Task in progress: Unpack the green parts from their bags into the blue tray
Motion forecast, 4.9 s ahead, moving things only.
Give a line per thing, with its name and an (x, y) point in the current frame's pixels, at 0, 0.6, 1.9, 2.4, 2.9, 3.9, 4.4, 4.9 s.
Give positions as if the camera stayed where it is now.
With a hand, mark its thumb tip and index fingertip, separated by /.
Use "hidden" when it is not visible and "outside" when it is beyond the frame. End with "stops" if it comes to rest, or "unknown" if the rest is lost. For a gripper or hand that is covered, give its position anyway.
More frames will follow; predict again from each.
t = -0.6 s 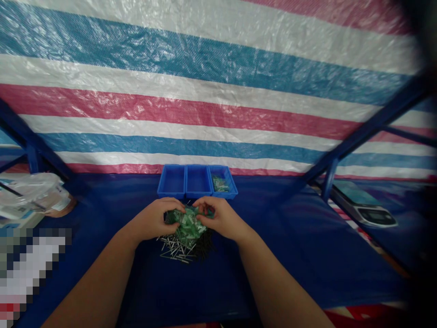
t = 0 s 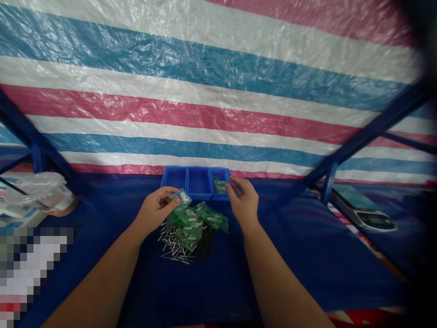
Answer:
small green bag of parts: (182, 198) (189, 205) (219, 186) (222, 186) hidden hidden hidden hidden
small green bag of parts: hidden hidden (179, 218) (192, 204) (223, 187) (219, 184) stops
small green bag of parts: hidden hidden hidden hidden (180, 214) (184, 202) (188, 205) (192, 206)
left hand: (180, 201)/(179, 193) (187, 207)/(187, 201) (180, 219)/(189, 216) (181, 203)/(182, 196) (175, 209)/(181, 205) (177, 198)/(179, 195) (181, 200)/(183, 195) (187, 209)/(185, 195)
right hand: (229, 184)/(229, 179) (198, 213)/(189, 205) (219, 192)/(216, 189) (201, 209)/(198, 201) (228, 188)/(226, 183) (207, 204)/(202, 198) (199, 213)/(193, 210) (201, 208)/(200, 208)

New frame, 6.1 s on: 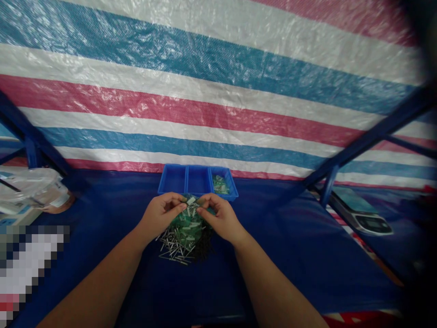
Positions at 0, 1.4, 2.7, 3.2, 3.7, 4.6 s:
small green bag of parts: (192, 204) (189, 210) (220, 184) (220, 184) (221, 183) hidden
small green bag of parts: hidden hidden (177, 213) (176, 217) (192, 203) (220, 183)
left hand: (186, 206)/(185, 202) (183, 204)/(187, 201) (177, 220)/(180, 209) (175, 207)/(180, 208) (183, 203)/(184, 199) (176, 228)/(181, 217)
right hand: (198, 209)/(199, 204) (199, 214)/(190, 213) (221, 191)/(220, 190) (218, 192)/(216, 192) (201, 212)/(194, 209) (227, 187)/(226, 183)

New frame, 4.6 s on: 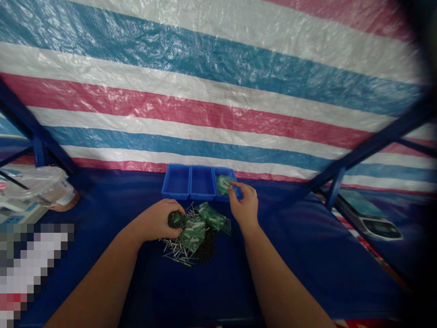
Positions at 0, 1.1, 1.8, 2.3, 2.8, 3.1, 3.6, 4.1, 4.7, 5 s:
small green bag of parts: (178, 220) (193, 205) (225, 186) (224, 184) (227, 186) (227, 186) hidden hidden hidden hidden
small green bag of parts: hidden hidden (206, 211) (206, 211) (206, 214) (203, 212) (225, 186) (223, 181) stops
left hand: (179, 229)/(185, 217) (188, 203)/(189, 197) (183, 207)/(185, 207) (182, 218)/(186, 214) (191, 231)/(201, 217) (191, 230)/(199, 216) (191, 227)/(197, 216) (191, 225)/(195, 216) (187, 220)/(192, 213) (184, 218)/(191, 212)
right hand: (231, 188)/(230, 184) (203, 214)/(194, 207) (235, 191)/(228, 187) (227, 192)/(224, 191) (208, 218)/(200, 211) (209, 209)/(204, 208) (233, 188)/(230, 183) (219, 185)/(220, 179) (221, 189)/(221, 184) (223, 195)/(223, 189)

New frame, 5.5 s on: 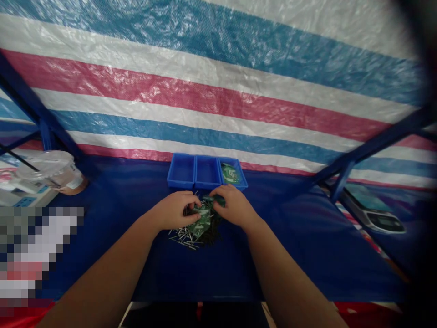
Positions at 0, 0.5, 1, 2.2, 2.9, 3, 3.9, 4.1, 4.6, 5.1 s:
small green bag of parts: (209, 203) (213, 203) (231, 174) hidden hidden hidden hidden hidden hidden hidden
small green bag of parts: hidden hidden (219, 204) (231, 177) (230, 173) (230, 173) (231, 173) (231, 173) hidden hidden
small green bag of parts: hidden hidden (202, 210) (198, 200) (198, 200) (198, 200) (201, 195) (203, 194) (230, 174) (230, 175)
left hand: (197, 216)/(200, 209) (198, 216)/(201, 211) (197, 212)/(200, 207) (196, 200)/(197, 201) (195, 200)/(198, 201) (195, 200)/(198, 202) (198, 197)/(197, 184) (199, 199)/(198, 187) (196, 197)/(197, 193) (196, 199)/(198, 198)
right hand: (217, 202)/(210, 198) (219, 199)/(214, 197) (240, 179)/(239, 175) (238, 181)/(234, 177) (235, 181)/(233, 176) (234, 181)/(233, 176) (210, 202)/(205, 193) (212, 198)/(208, 194) (239, 182)/(235, 181) (235, 181)/(234, 182)

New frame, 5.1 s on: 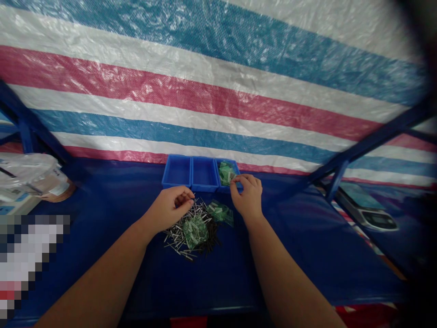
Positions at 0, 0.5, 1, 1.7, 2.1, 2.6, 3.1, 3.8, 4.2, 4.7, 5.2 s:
small green bag of parts: (215, 210) (215, 210) (215, 210) (222, 199) (228, 169) (228, 172) stops
left hand: (193, 202)/(194, 200) (193, 202)/(194, 201) (195, 223)/(200, 212) (196, 231)/(200, 216) (196, 229)/(200, 214) (196, 227)/(199, 214) stops
right hand: (233, 182)/(232, 182) (226, 183)/(225, 180) (222, 203)/(216, 197) (227, 195)/(221, 192) (235, 163)/(233, 161) (227, 162)/(226, 163) (224, 168)/(225, 167) (230, 177)/(223, 169) (231, 184)/(222, 169) (230, 184)/(222, 168) (230, 178)/(225, 172)

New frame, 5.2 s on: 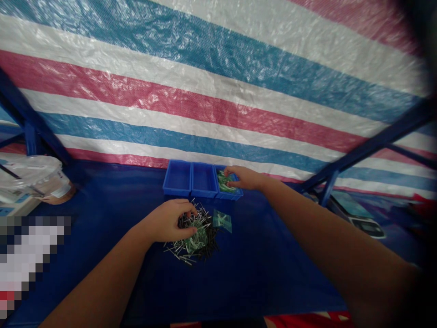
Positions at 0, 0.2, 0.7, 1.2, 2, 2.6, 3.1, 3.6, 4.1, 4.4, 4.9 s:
small green bag of parts: (222, 220) (222, 220) (222, 220) (222, 220) (222, 220) (222, 220) (221, 219) (232, 207) (227, 182) stops
right hand: (228, 184)/(224, 178) (234, 185)/(228, 183) (227, 189)/(230, 184) (227, 191)/(227, 184) (225, 192)/(224, 183) (227, 183)/(225, 174) (227, 225)/(221, 214) (240, 206)/(237, 205) (234, 183)/(229, 182) (232, 187)/(225, 182) (231, 189)/(220, 184)

